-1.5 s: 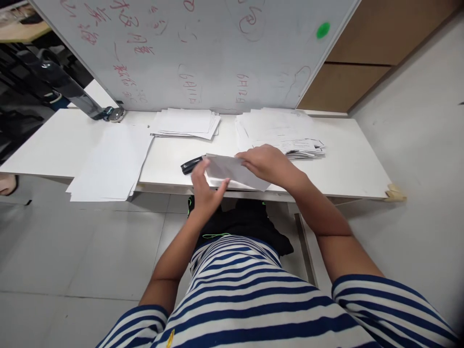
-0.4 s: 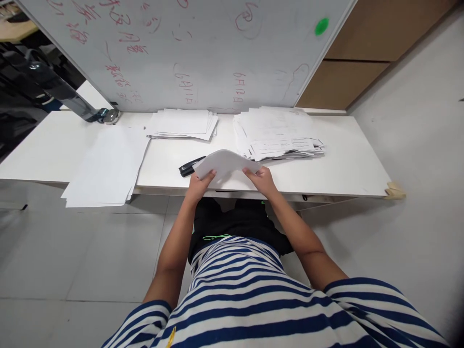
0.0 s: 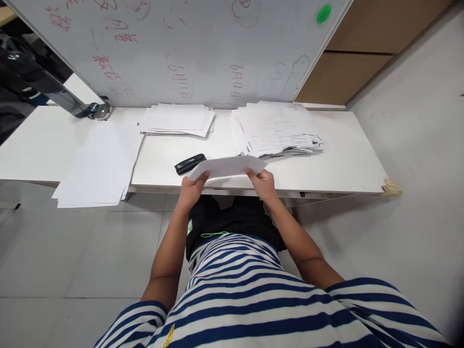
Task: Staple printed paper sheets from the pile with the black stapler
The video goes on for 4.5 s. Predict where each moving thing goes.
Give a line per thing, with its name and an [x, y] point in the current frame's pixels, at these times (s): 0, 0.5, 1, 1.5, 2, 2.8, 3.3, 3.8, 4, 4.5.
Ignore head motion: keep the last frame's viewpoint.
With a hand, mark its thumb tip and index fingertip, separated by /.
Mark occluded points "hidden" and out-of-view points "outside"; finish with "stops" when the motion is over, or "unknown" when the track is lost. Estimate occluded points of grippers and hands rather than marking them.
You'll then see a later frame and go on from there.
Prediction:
set of white paper sheets: [225, 166] [242, 168] [225, 165] [223, 164] [227, 168] [223, 169] [246, 168] [197, 119] [184, 119] [184, 119]
left hand: [209, 173]/[207, 172] [204, 163]/[197, 155] [205, 168]/[198, 162] [198, 131]/[196, 135] [220, 144]/[210, 137] [192, 161]/[190, 167] [192, 160]/[190, 166] [192, 160]/[190, 166] [187, 159]/[185, 165] [185, 158]/[184, 164]
right hand: [246, 170]/[244, 171] [257, 177]/[256, 178] [243, 165]/[243, 166] [241, 165]/[238, 162] [243, 167]/[240, 163] [246, 167]/[243, 166] [267, 171]/[265, 170] [217, 121]/[219, 120] [208, 122]/[231, 113] [253, 137]/[262, 125]

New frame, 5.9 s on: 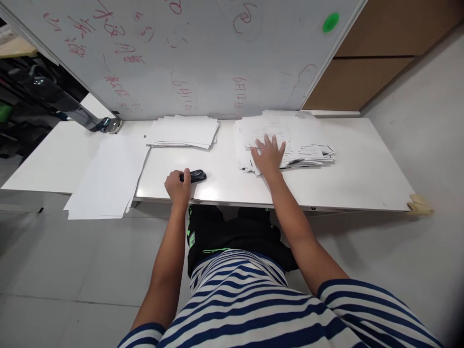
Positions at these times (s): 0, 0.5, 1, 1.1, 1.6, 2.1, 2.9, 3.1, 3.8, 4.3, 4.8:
black stapler: [194, 176] [194, 177] [191, 179] [191, 180] [170, 215] [170, 215] [170, 215] [170, 215] [170, 215] [170, 215] [186, 187]
set of white paper sheets: [266, 133] [265, 133] [264, 139] [258, 139] [233, 173] [231, 178] [216, 175] [221, 173] [234, 185] [233, 180] [241, 178]
left hand: [186, 170]/[185, 177] [186, 170]/[186, 177] [187, 170]/[186, 177] [187, 170]/[186, 175] [213, 187]/[201, 178] [213, 195]/[207, 196] [211, 184]/[207, 177] [214, 184]/[209, 177] [217, 190]/[214, 183] [216, 187]/[213, 184] [201, 178]/[195, 171]
right hand: [254, 148]/[256, 142] [258, 146]/[255, 143] [266, 140]/[264, 150] [265, 141]/[270, 155] [269, 160]/[285, 180] [269, 163]/[274, 182] [265, 191]/[250, 173] [261, 202]/[244, 179] [256, 183]/[255, 178] [250, 186]/[250, 182] [258, 185]/[257, 182]

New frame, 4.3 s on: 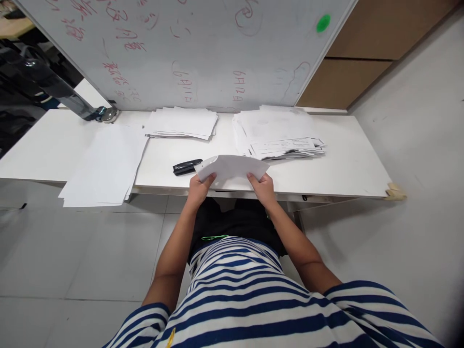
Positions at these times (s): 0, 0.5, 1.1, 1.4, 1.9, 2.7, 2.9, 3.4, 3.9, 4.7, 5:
black stapler: [187, 167] [193, 166] [192, 167] [192, 167] [202, 170] [205, 170] [203, 172] stops
set of white paper sheets: [232, 168] [239, 167] [231, 167] [232, 166] [227, 170] [228, 166] [229, 167] [229, 168] [226, 168] [253, 157] [257, 160]
left hand: [216, 174]/[213, 173] [201, 167]/[194, 161] [198, 168]/[192, 163] [199, 168]/[192, 163] [209, 172]/[204, 163] [211, 151]/[204, 148] [212, 152]/[206, 148] [214, 154]/[209, 149] [191, 149]/[195, 149] [193, 159]/[196, 166] [193, 159]/[196, 167]
right hand: [248, 173]/[247, 171] [255, 173]/[254, 172] [247, 171]/[246, 168] [248, 171]/[247, 168] [241, 174]/[240, 170] [245, 171]/[244, 166] [244, 171]/[244, 167] [244, 171]/[243, 167] [244, 171]/[243, 167] [276, 165]/[274, 163] [282, 164]/[279, 162]

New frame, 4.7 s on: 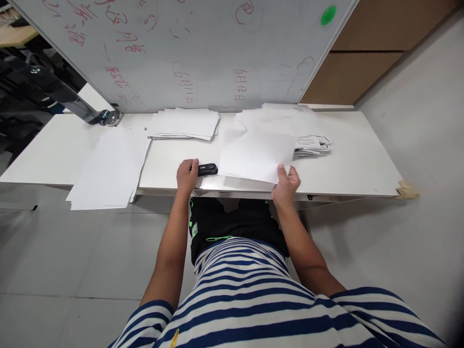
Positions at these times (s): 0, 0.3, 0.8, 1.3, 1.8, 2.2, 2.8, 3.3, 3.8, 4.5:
black stapler: [204, 170] [203, 170] [195, 171] [186, 173] [188, 173] [188, 172] [198, 169] [208, 165] [212, 164] [206, 167]
set of white paper sheets: [256, 157] [260, 159] [240, 154] [210, 136] [186, 122] stops
right hand: [280, 164]/[277, 162] [286, 163]/[283, 161] [267, 157]/[264, 155] unknown

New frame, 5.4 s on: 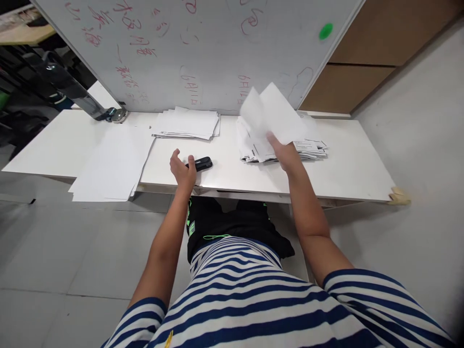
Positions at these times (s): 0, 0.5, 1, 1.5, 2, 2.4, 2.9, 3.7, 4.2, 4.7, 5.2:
set of white paper sheets: [270, 118] [236, 165] [235, 168] [231, 154] [230, 159] [232, 160] [213, 146] [249, 172] [237, 168] [238, 169] [229, 169]
left hand: [193, 157]/[185, 151] [215, 165]/[207, 172] [221, 169]/[218, 167] [218, 157]/[219, 159] [225, 166]/[222, 164] [226, 164]/[224, 163] [214, 158]/[217, 154] [206, 167]/[201, 163] [206, 169]/[202, 164] [205, 169]/[202, 162] [208, 173]/[203, 159]
right hand: [268, 133]/[272, 128] [259, 156]/[253, 151] [248, 166]/[252, 144] [244, 155]/[243, 146] [240, 164]/[243, 154] [243, 164]/[245, 157] [245, 176]/[256, 157] [272, 181]/[269, 178] [260, 170]/[260, 170] [263, 171]/[262, 171] [250, 170]/[246, 168]

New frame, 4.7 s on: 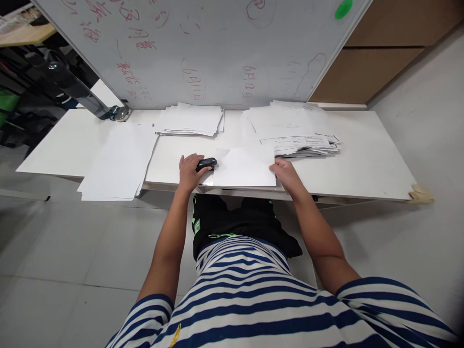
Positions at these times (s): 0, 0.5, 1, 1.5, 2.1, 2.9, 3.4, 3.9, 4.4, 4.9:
set of white paper sheets: [243, 166] [233, 167] [232, 165] [235, 168] [234, 168] [236, 165] [264, 152] [240, 135] [190, 120] [194, 120]
left hand: [209, 167]/[206, 159] [212, 171]/[206, 156] [222, 143]/[214, 139] [223, 148]/[213, 141] [224, 149]/[217, 143] [195, 153]/[203, 159] [198, 154]/[204, 162] [218, 171]/[210, 166] stops
right hand: [269, 168]/[268, 168] [255, 167]/[251, 165] [255, 169]/[254, 156] [255, 170]/[254, 157] [254, 168]/[252, 157] [263, 159]/[260, 159] [287, 155]/[286, 157] [263, 140]/[263, 141] [206, 115]/[207, 112] [229, 133]/[232, 116]

